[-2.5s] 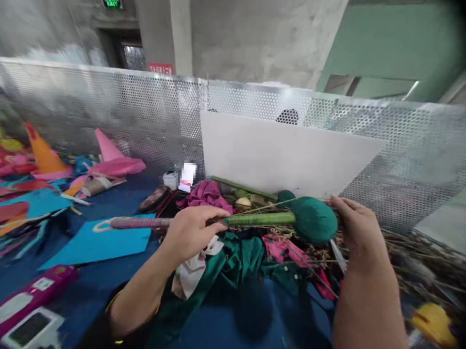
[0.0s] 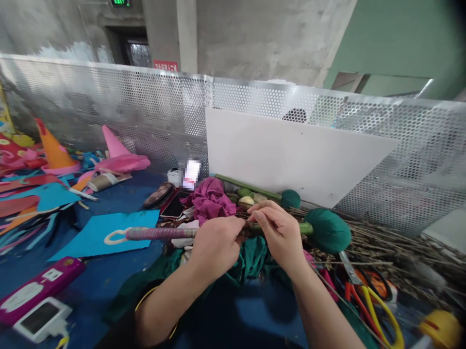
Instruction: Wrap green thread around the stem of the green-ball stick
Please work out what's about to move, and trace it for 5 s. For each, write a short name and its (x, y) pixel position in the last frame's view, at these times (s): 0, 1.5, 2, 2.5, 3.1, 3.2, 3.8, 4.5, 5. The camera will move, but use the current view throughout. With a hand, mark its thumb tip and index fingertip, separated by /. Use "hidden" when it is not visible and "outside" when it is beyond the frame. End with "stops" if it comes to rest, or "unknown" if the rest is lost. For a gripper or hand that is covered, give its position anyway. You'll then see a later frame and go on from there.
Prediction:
stick with green fabric ball: (244, 231) (252, 221) (246, 201) (248, 211) (245, 216) (242, 217) (244, 232) (242, 233) (227, 221)
thin green thread: (249, 222) hidden (238, 219) (242, 222) (242, 225) (241, 225) (249, 222) (255, 219) (264, 217)
left hand: (240, 232)/(240, 237) (235, 228)/(240, 219) (235, 220)/(238, 208) (240, 224)/(242, 211) (237, 223)/(241, 214) (236, 223)/(241, 215) (241, 233)/(240, 236) (248, 235)/(256, 230) (235, 224)/(244, 219)

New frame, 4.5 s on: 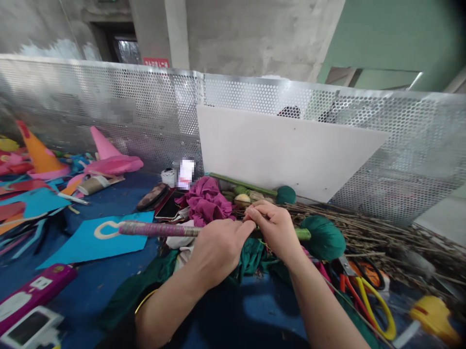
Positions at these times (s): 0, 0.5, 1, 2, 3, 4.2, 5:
stick with green fabric ball: (237, 232) (221, 221) (247, 221) (239, 206) (234, 227) (233, 229) (242, 226)
thin green thread: (249, 217) (258, 215) (249, 217) (228, 221) (241, 217) (252, 218) (275, 209)
left hand: (243, 233)/(251, 228) (229, 223)/(238, 217) (232, 229)/(236, 218) (232, 219)/(235, 210) (234, 228)/(239, 226) (239, 229)/(246, 226) (228, 229)/(234, 221)
right hand: (249, 209)/(246, 223) (276, 211)/(283, 225) unknown

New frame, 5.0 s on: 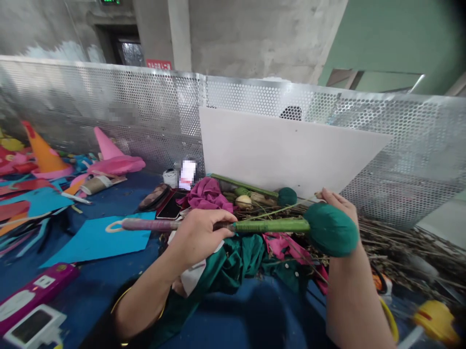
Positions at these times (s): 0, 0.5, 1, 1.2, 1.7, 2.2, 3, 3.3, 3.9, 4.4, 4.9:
stick with green fabric ball: (244, 227) (241, 210) (235, 211) (235, 212) (231, 218) (234, 231) (230, 231) (223, 218) (244, 225) (234, 205) (239, 211)
thin green thread: (277, 210) (235, 224) (225, 224) (234, 222) (235, 225) (246, 220) (249, 219) (258, 208) (245, 215) (234, 221) (235, 223)
left hand: (229, 230)/(236, 222) (229, 222)/(232, 212) (226, 219)/(230, 210) (227, 219)/(230, 212) (228, 222)/(232, 216) (234, 234)/(235, 235) (237, 232)/(245, 231) (226, 222)/(233, 214) (231, 232)/(236, 223) (225, 219)/(231, 206) (230, 222)/(234, 209)
right hand: (321, 190)/(318, 200) (236, 224)/(229, 225) (245, 225)/(241, 247) (242, 225)/(244, 247) (246, 224)/(241, 245) (250, 208)/(241, 221) (252, 205)/(246, 218) (288, 201)/(285, 212) unknown

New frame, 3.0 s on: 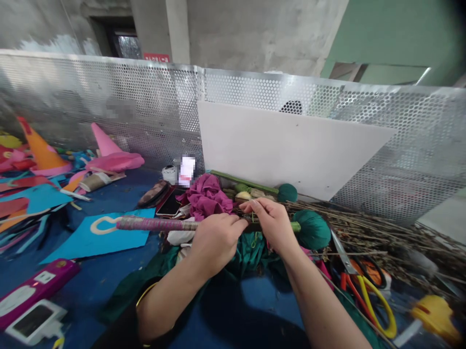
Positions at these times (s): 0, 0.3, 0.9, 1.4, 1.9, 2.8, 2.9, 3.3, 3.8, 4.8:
stick with green fabric ball: (229, 227) (222, 215) (243, 221) (233, 202) (238, 208) (240, 226) (239, 228) (238, 229) (237, 229) (244, 218)
thin green thread: (248, 215) (258, 204) (244, 211) (233, 217) (234, 219) (241, 217) (243, 215) (247, 215) (246, 215) hidden
left hand: (236, 228)/(244, 227) (225, 218)/(232, 210) (230, 228)/(235, 219) (224, 216)/(230, 203) (229, 219)/(233, 205) (238, 230)/(240, 229) (238, 231)/(237, 233) (239, 231)/(245, 230) (242, 232)/(250, 231) (228, 225)/(233, 216)
right hand: (251, 201)/(246, 214) (288, 197)/(285, 208) unknown

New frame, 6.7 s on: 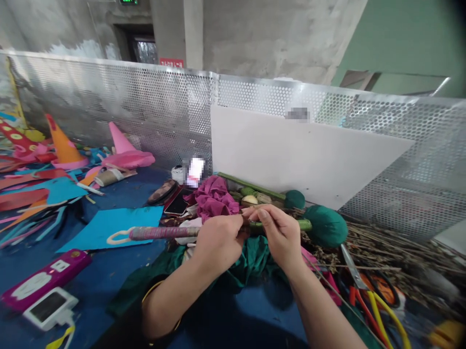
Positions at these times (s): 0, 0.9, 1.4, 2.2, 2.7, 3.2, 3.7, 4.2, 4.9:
stick with green fabric ball: (242, 229) (241, 227) (240, 231) (235, 227) (207, 205) (254, 209) (249, 199) (254, 209) (253, 215)
thin green thread: (249, 219) (244, 226) (253, 219) (253, 218) (273, 199) (262, 207) (245, 219) (246, 223) (245, 229)
left hand: (242, 229)/(241, 232) (241, 228)/(242, 230) (242, 233)/(243, 231) (243, 231)/(251, 231) (212, 207)/(221, 200) (230, 218)/(237, 209) (234, 215)/(239, 202) (238, 221)/(243, 204) (238, 223)/(245, 216)
right hand: (260, 211)/(250, 223) (257, 222)/(244, 232) (264, 206)/(254, 216) (259, 204)/(253, 217) (331, 194)/(328, 203) unknown

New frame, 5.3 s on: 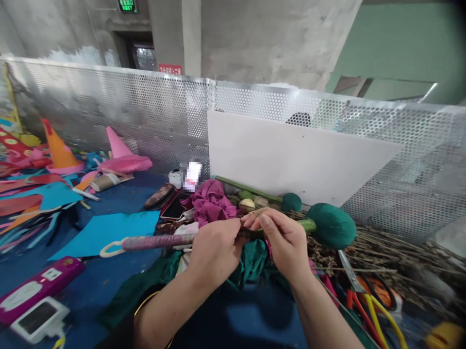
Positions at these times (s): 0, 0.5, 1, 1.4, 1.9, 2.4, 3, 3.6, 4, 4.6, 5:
stick with green fabric ball: (244, 235) (240, 233) (241, 220) (236, 231) (240, 235) (239, 234) (241, 235) (239, 235) (220, 215) (254, 211) (249, 204)
thin green thread: (246, 225) (247, 229) (241, 233) (237, 233) (247, 225) (248, 227) (251, 222) (252, 223) (266, 209) (274, 216) (232, 226)
left hand: (242, 234)/(240, 237) (240, 233)/(240, 234) (234, 225)/(238, 220) (236, 232)/(241, 227) (238, 240)/(238, 242) (238, 238)/(238, 239) (240, 237)/(241, 243) (249, 237)/(255, 239) (226, 218)/(233, 213) (225, 225)/(233, 216) (230, 222)/(235, 210)
right hand: (262, 216)/(255, 234) (259, 219)/(252, 234) (253, 227)/(248, 245) (254, 229)/(246, 243) (260, 211)/(253, 225) (258, 215)/(251, 229) (260, 209)/(255, 223) (259, 207)/(256, 222) (307, 204)/(301, 215) (306, 194)/(303, 208) (235, 231)/(233, 236)

